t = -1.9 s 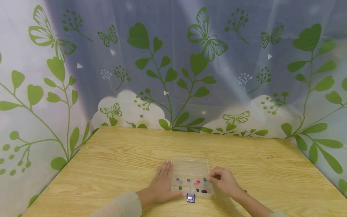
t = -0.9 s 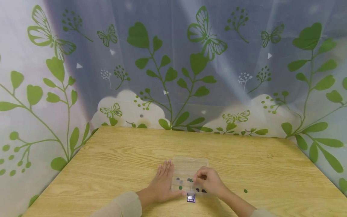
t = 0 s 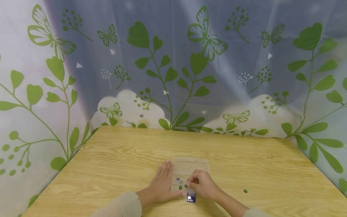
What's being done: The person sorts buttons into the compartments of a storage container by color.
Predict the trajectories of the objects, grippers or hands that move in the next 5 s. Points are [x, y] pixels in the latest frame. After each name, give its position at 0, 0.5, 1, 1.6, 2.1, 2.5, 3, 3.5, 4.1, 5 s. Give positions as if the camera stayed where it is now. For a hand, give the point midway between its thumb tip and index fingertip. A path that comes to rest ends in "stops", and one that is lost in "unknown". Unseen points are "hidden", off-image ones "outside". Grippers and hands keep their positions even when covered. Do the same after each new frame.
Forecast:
right hand: [187, 181] [187, 180] [189, 177] [199, 177] [206, 177] [210, 178] [217, 180] [223, 182] [230, 183] [239, 183]

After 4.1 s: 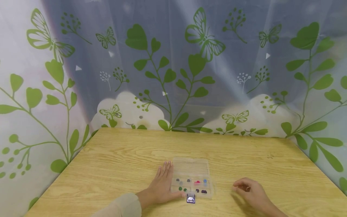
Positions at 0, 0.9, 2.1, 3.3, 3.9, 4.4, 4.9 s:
small green button: hidden hidden [245, 191] [245, 191] [245, 190] [241, 187] [235, 184]
right hand: [229, 183] [238, 183] [241, 186] [242, 187] [242, 185] [239, 183] [234, 181]

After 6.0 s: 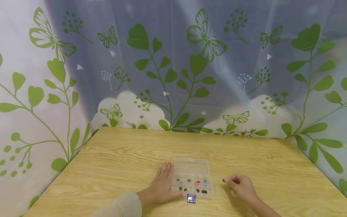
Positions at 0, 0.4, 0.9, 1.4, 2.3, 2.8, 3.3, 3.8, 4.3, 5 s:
small green button: [224, 180] [222, 179] [219, 179] [215, 177] [206, 175] [198, 176] [191, 177] [184, 178] [179, 183] [176, 188]
right hand: [223, 178] [221, 177] [219, 176] [214, 174] [206, 173] [199, 173] [192, 174] [185, 175] [179, 178] [177, 183]

